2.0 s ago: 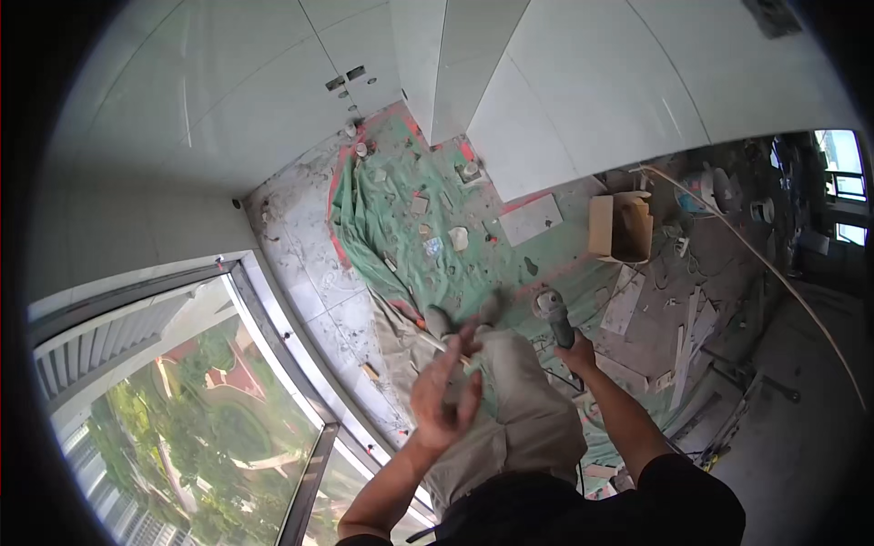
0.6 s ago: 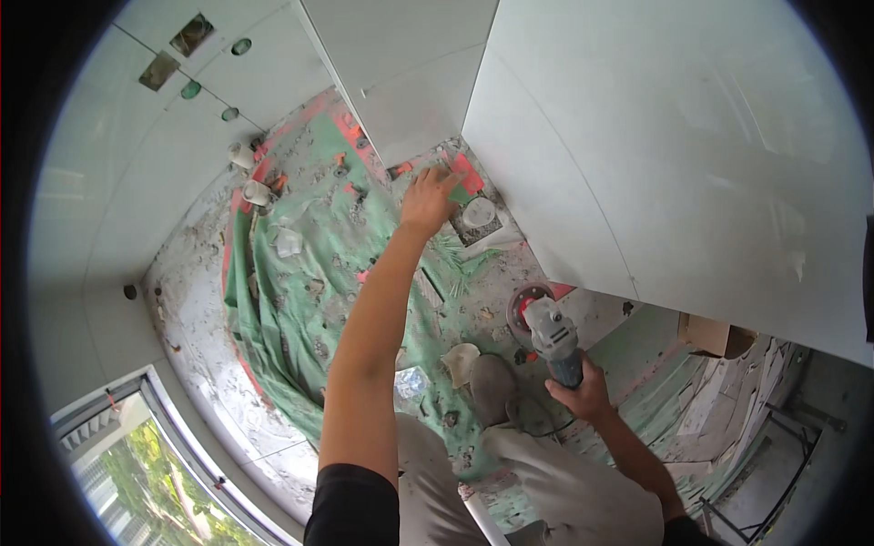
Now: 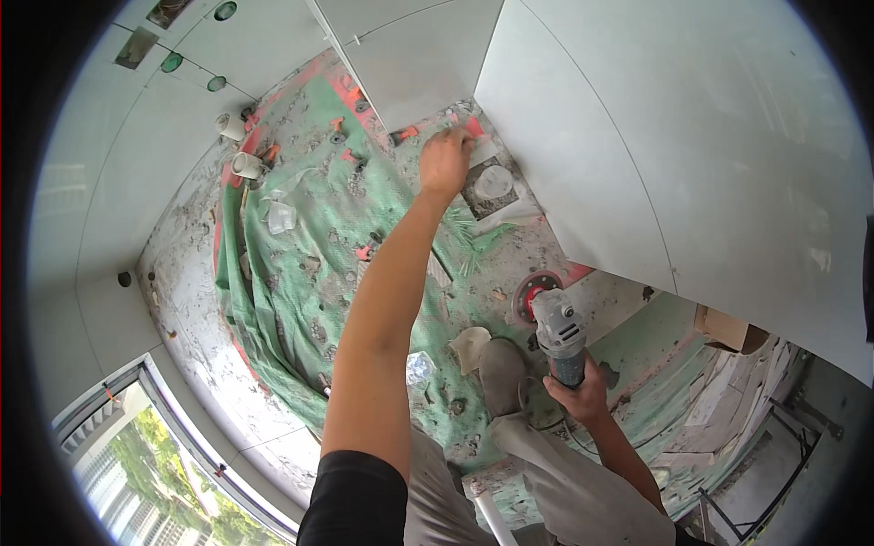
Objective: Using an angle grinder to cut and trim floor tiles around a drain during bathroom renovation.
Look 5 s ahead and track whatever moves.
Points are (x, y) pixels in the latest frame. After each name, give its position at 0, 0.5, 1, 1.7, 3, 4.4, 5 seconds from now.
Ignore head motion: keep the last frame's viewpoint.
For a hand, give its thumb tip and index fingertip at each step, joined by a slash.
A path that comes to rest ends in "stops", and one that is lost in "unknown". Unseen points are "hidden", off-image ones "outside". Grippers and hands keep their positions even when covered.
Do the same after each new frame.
angle grinder: (559, 330) (554, 329) (558, 331) (556, 322) (513, 289) (477, 246) (472, 232)
green protective floor sheet: (352, 253) (351, 241) (350, 237) (350, 244) (347, 269) stops
left hand: (470, 146)/(467, 141) (413, 141)/(404, 139) (418, 148)/(408, 151) (442, 171)/(440, 142) (513, 407)/(513, 398) (483, 276)/(483, 273) (479, 262)/(474, 262)
right hand: (546, 380)/(561, 355) (542, 378)/(560, 359) (545, 378)/(564, 358) (543, 372)/(559, 349) (499, 347)/(508, 330) (475, 286)/(490, 274) (470, 271)/(486, 257)

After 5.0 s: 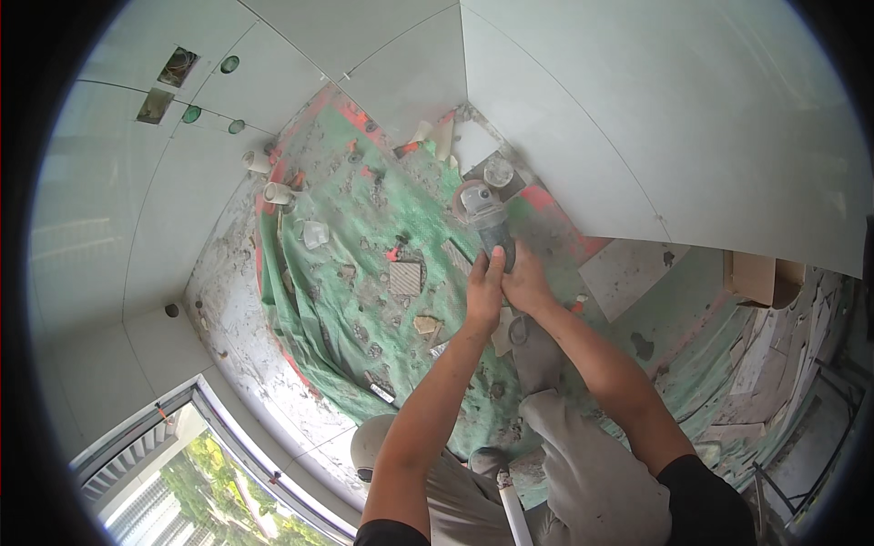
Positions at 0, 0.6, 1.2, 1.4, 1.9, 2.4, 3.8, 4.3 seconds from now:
angle grinder: (489, 222) (487, 218) (517, 221) (517, 219) (525, 217) (531, 215) (475, 201) (468, 192)
left hand: (498, 248)/(497, 251) (492, 246)/(494, 247) (521, 251)/(529, 256) (523, 249)/(531, 253) (531, 246)/(535, 248) (535, 243)/(540, 244) (473, 232)/(478, 233) (454, 215)/(465, 222)
right hand: (492, 258)/(506, 244) (490, 254)/(507, 239) (518, 256)/(531, 247) (517, 256)/(532, 245) (527, 250)/(539, 243) (531, 246)/(543, 240) (464, 239)/(482, 233) (444, 226)/(466, 222)

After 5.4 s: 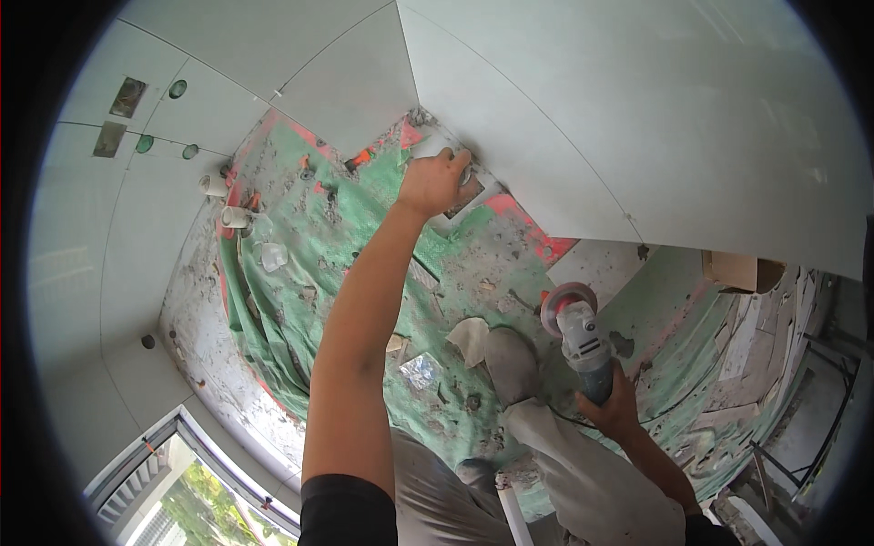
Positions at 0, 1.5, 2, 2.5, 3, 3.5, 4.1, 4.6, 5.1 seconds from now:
angle grinder: (583, 341) (458, 253) (452, 245) (450, 240) (447, 231) (438, 220) (459, 227) (461, 222) (435, 218)
white PVC pipe section: (464, 172) (313, 383) stops
left hand: (474, 181)/(462, 157) (471, 281)/(473, 279) (460, 272)/(466, 271) (458, 267)/(465, 268) (454, 258)/(462, 261) (444, 247)/(451, 252) (464, 255)/(470, 258) (467, 251)/(472, 256) (441, 244)/(449, 251)
right hand: (579, 398)/(599, 360) (462, 303)/(473, 283) (456, 290)/(468, 275) (452, 282)/(467, 271) (448, 272)/(463, 259) (437, 264)/(454, 252) (457, 268)/(471, 256) (458, 266)/(473, 254) (435, 261)/(452, 252)

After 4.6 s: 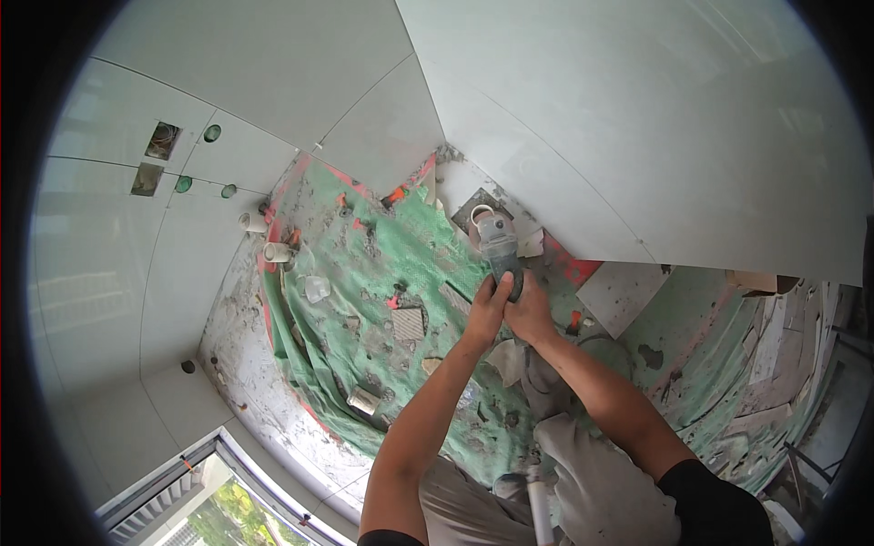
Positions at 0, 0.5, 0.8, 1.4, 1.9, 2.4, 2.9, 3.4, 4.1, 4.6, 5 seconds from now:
angle grinder: (500, 248) (476, 246) (470, 238) (470, 233) (462, 244) (550, 290) (571, 319) (558, 309) (511, 241) (507, 233) (505, 230)
white PVC pipe ring: (482, 214) (482, 214) (482, 214) (482, 214) (482, 214) (482, 214) (486, 213) (351, 324) (341, 395) stops
left hand: (507, 275)/(511, 280) (482, 271)/(490, 276) (474, 262)/(482, 270) (474, 257)/(480, 262) (477, 271)/(475, 280) (473, 250)/(468, 247) (482, 203)/(478, 205) (381, 341)/(373, 335) (522, 267)/(533, 269) (515, 259)/(528, 258) (513, 256)/(527, 262)
right hand: (499, 290)/(512, 278) (477, 285)/(492, 277) (468, 279)/(484, 270) (463, 272)/(479, 262) (464, 287)/(478, 274) (546, 349)/(563, 315) (567, 375)/(584, 339) (562, 363)/(578, 329) (517, 280)/(531, 258) (516, 272)/(532, 254) (514, 272)/(532, 249)

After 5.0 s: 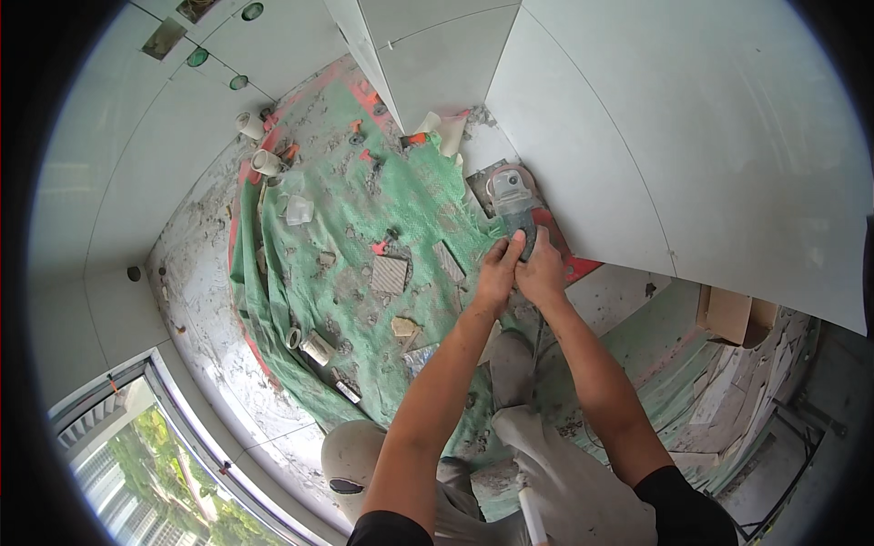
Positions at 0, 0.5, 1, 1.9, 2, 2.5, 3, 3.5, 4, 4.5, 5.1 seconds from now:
angle grinder: (513, 206) (516, 210) (500, 228) (498, 210) (495, 209) (497, 211) (479, 214) (482, 207) (487, 208) (473, 197) (522, 205)
left hand: (517, 234)/(525, 244) (520, 238)/(526, 249) (509, 250)/(495, 251) (501, 232)/(505, 238) (501, 232)/(504, 237) (504, 234)/(508, 238) (481, 241)/(484, 240) (481, 235)/(484, 237) (484, 235)/(487, 238) (474, 233)/(480, 231) (529, 236)/(531, 242)
right hand: (511, 250)/(534, 233) (511, 254)/(530, 238) (497, 267)/(513, 259) (491, 252)/(508, 246) (491, 251)/(508, 245) (495, 250)/(511, 246) (469, 253)/(482, 245) (468, 244)/(481, 237) (472, 243)/(486, 237) (468, 249)/(487, 230) (525, 247)/(545, 225)

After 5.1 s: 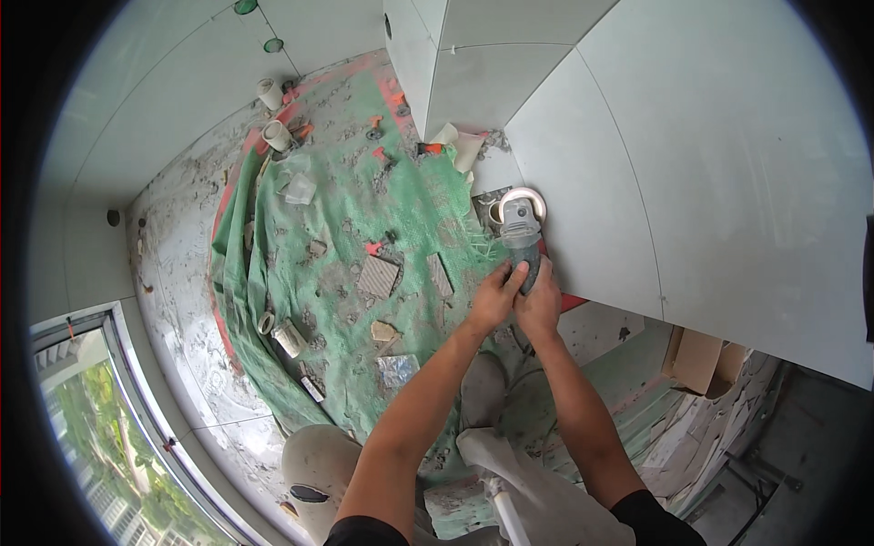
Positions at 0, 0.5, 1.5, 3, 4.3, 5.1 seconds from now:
angle grinder: (520, 233) (516, 229) (517, 229) (510, 247) (505, 238) (509, 256)
left hand: (523, 264)/(522, 270) (521, 258)/(518, 265) (520, 254)/(525, 260) (512, 272)/(515, 281) (506, 261)/(511, 273) (515, 287)/(518, 294)
right hand: (516, 274)/(538, 256) (516, 269)/(535, 250) (512, 269)/(533, 252) (501, 291)/(516, 283) (498, 277)/(511, 272) (505, 304)/(520, 289)

